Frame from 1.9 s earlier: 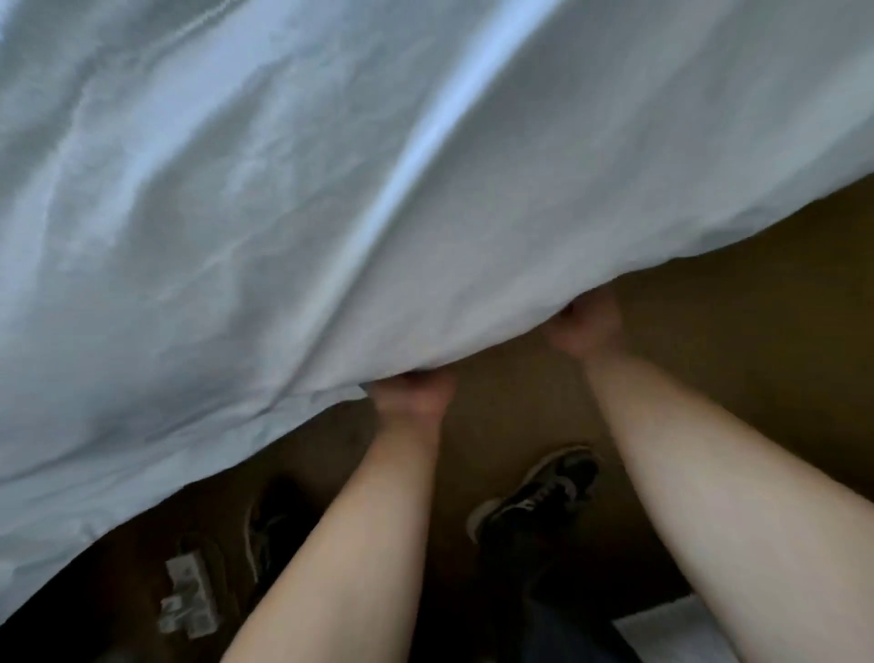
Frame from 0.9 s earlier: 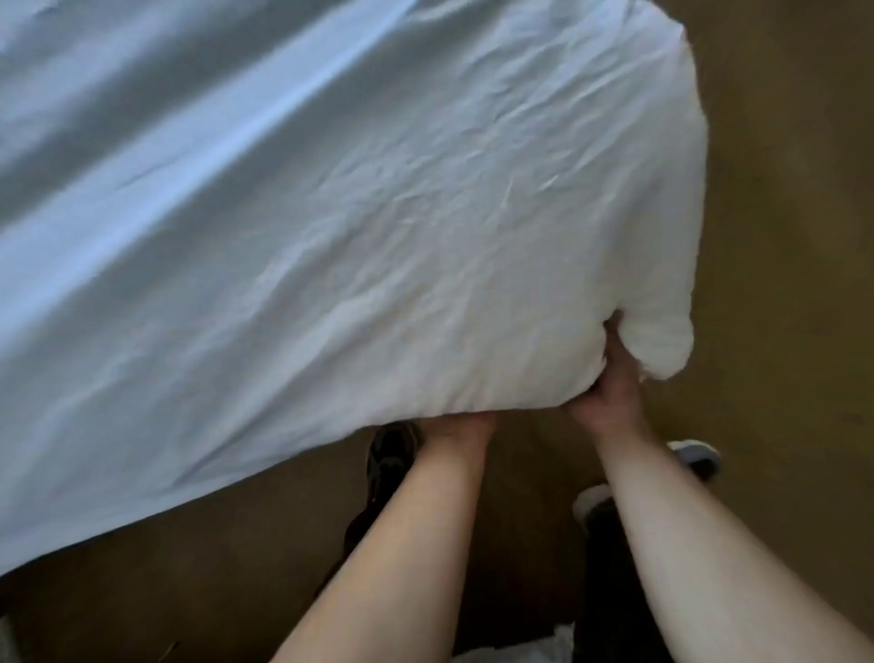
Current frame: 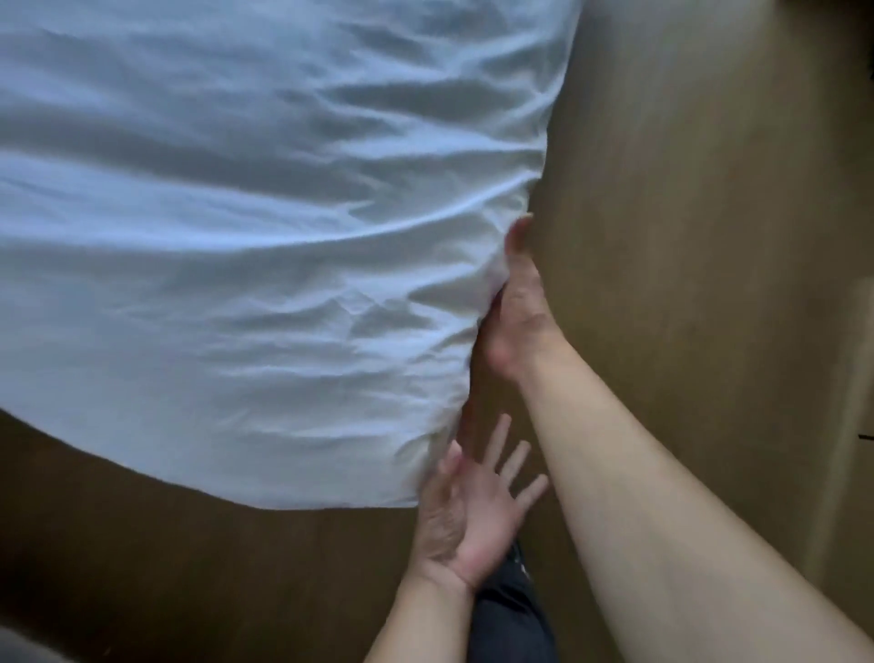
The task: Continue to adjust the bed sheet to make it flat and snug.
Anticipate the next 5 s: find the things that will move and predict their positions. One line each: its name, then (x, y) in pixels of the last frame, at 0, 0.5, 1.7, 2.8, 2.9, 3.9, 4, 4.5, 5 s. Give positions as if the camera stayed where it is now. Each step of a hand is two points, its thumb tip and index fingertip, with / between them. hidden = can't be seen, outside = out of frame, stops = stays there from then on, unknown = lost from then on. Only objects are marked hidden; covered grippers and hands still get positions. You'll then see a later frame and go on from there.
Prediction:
white duvet: (253, 232) (236, 39) outside outside outside outside outside outside outside
left hand: (485, 440)/(492, 404) (425, 181)/(458, 173) outside outside outside outside outside outside outside
right hand: (500, 217)/(449, 245) (488, 60)/(473, 118) outside outside outside outside outside outside outside

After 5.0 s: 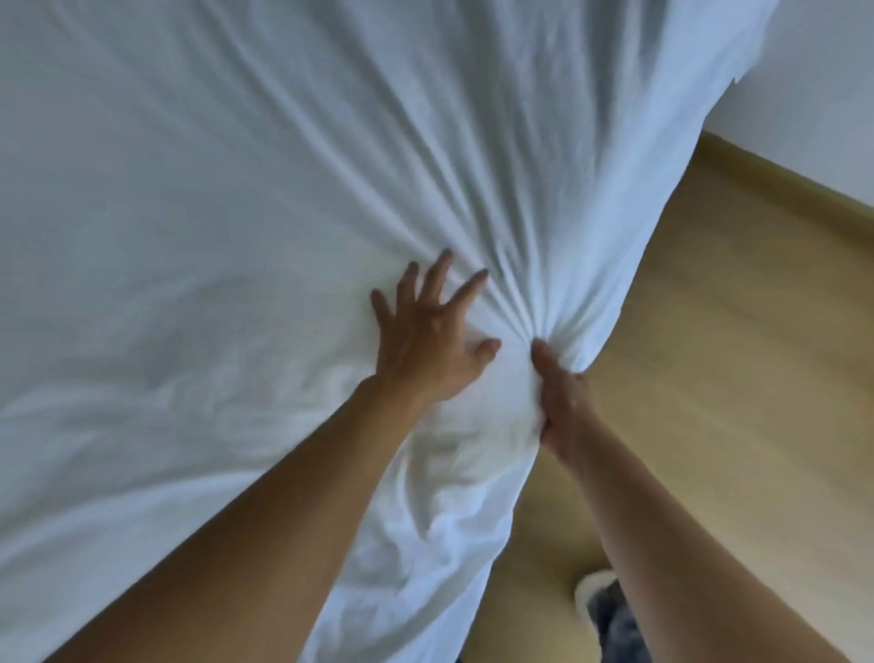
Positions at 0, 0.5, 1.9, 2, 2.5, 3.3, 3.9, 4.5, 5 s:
white duvet: (300, 246) (451, 103) outside outside outside outside outside outside outside
left hand: (499, 348)/(482, 288) (583, 199)/(556, 166) outside outside outside outside outside outside outside
right hand: (524, 344)/(519, 352) (631, 180)/(626, 197) outside outside outside outside outside outside unknown

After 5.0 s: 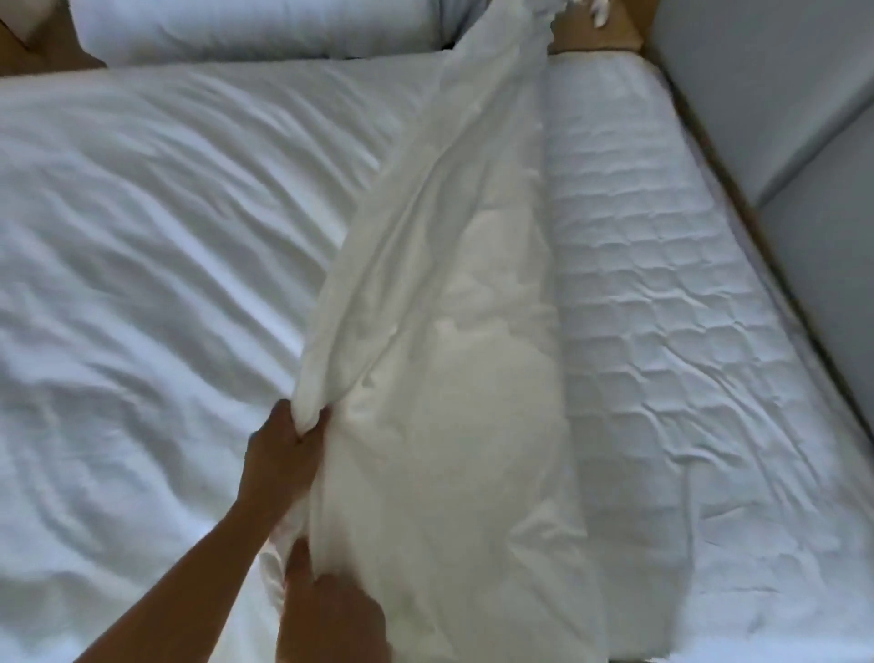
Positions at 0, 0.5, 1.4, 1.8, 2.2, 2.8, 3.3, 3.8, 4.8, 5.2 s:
white duvet: (280, 328) (239, 344) (269, 278) (290, 216) (338, 179) (335, 143) (383, 159) (389, 158) (347, 171) (331, 229)
left hand: (324, 408)/(308, 428) (305, 483)/(286, 489) (351, 279)/(326, 299) (350, 219)/(319, 242) (364, 210)/(345, 238) (399, 90)/(378, 112) (380, 43)/(358, 58) (381, 32)/(370, 61) (373, 113)/(353, 126) (348, 180)/(329, 197)

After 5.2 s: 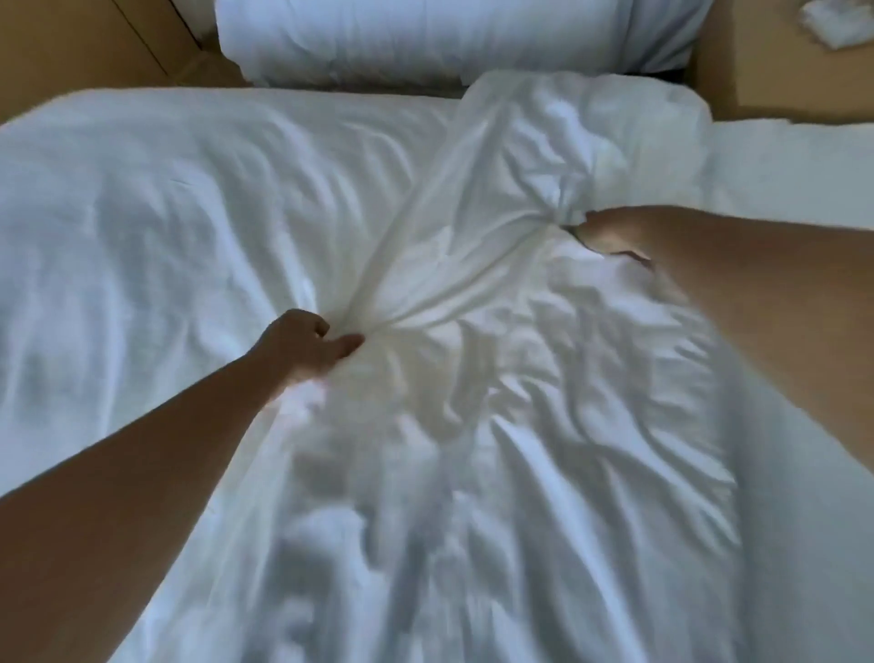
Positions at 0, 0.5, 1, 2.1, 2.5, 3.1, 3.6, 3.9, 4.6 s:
white duvet: (362, 369) (155, 639) outside outside outside outside outside outside outside
left hand: (373, 353)/(338, 371) outside outside outside outside outside outside outside outside
right hand: (548, 217)/(594, 215) outside unknown

